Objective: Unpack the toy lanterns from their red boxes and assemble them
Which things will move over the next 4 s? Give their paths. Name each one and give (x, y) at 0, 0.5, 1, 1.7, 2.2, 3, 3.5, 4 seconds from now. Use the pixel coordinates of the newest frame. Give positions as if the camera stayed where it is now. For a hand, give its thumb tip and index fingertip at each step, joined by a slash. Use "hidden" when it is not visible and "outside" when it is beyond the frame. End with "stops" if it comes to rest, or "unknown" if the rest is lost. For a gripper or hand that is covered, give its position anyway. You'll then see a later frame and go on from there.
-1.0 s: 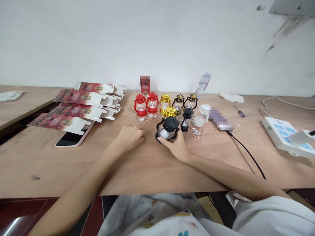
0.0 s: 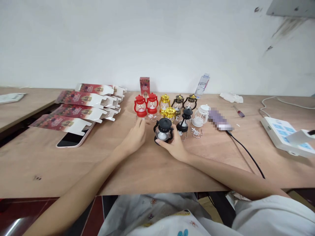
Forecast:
black toy lantern: (163, 131) (160, 133) (156, 140) (154, 145) (154, 145) (153, 146) (154, 146) (155, 145)
thin wire lantern handle: (140, 127) (138, 125) (140, 131) (138, 134) (138, 134) (139, 134) stops
left hand: (145, 130)/(150, 125) (140, 118)/(137, 114) (145, 122)/(144, 117) (150, 127)/(144, 131) (150, 127)/(144, 132) stops
right hand: (157, 141)/(163, 124) (157, 142)/(162, 124) (156, 148)/(155, 132) (155, 156)/(152, 138) (156, 156)/(153, 139) (156, 157)/(153, 140) (157, 156)/(153, 140) (160, 155)/(154, 139)

